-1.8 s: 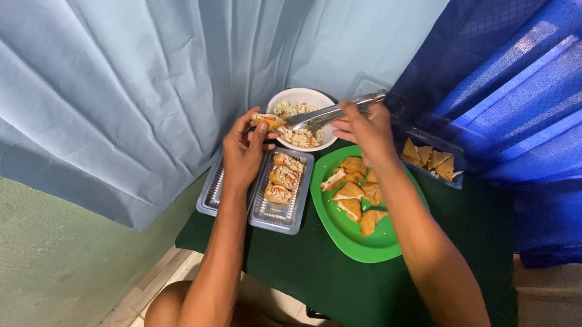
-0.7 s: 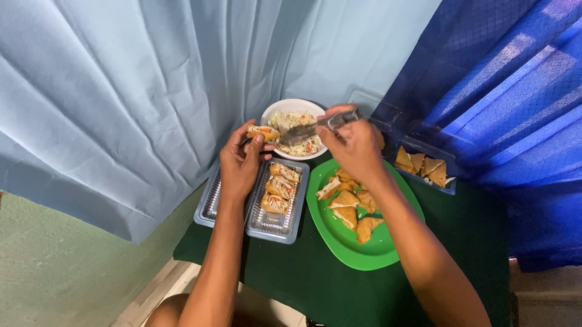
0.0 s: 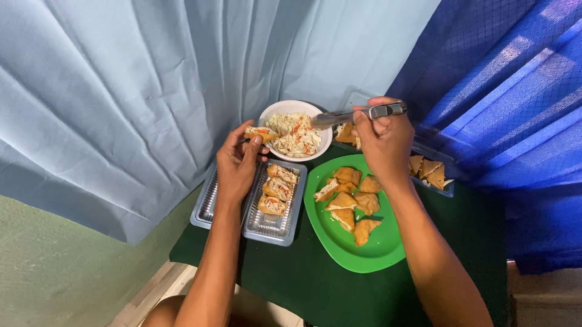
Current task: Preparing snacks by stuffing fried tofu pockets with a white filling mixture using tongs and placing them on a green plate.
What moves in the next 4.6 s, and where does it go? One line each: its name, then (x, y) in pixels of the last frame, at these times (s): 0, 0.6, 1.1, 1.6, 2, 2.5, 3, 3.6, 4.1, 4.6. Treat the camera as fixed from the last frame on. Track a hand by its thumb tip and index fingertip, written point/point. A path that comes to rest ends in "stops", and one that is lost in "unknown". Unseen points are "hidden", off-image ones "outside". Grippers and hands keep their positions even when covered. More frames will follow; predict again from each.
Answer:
metal tongs: (356, 115) (359, 115) (349, 117) (347, 113) (338, 112) (353, 109) (342, 118) (350, 114) stops
right hand: (358, 116)/(368, 104) (361, 114)/(374, 102) (350, 117)/(360, 104) (363, 107)/(372, 98) (353, 107)/(361, 96) (363, 104)/(376, 98) (340, 120)/(352, 108) (352, 114)/(364, 102) (346, 116)/(361, 104) (358, 111)/(371, 100)

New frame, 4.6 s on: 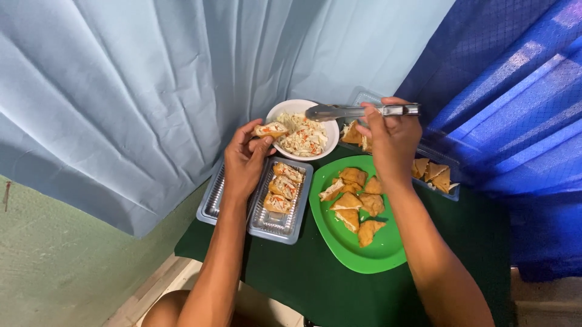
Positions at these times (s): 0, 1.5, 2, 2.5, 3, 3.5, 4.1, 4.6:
metal tongs: (361, 112) (335, 123) (332, 127) (355, 118) (347, 122) (351, 115) (346, 114) (336, 122)
right hand: (369, 110)/(382, 100) (353, 118)/(360, 114) (352, 120)/(357, 118) (360, 116)/(374, 106) (349, 122)/(360, 110) (368, 109)/(377, 101) (365, 107)/(375, 99) (354, 115)/(361, 111)

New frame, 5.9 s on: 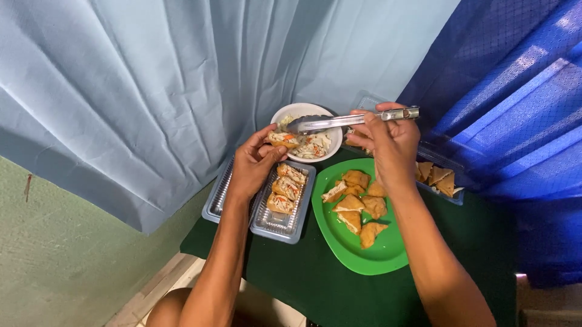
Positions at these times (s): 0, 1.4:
metal tongs: (352, 119) (343, 127)
right hand: (371, 115)/(381, 107) (364, 121)/(361, 120)

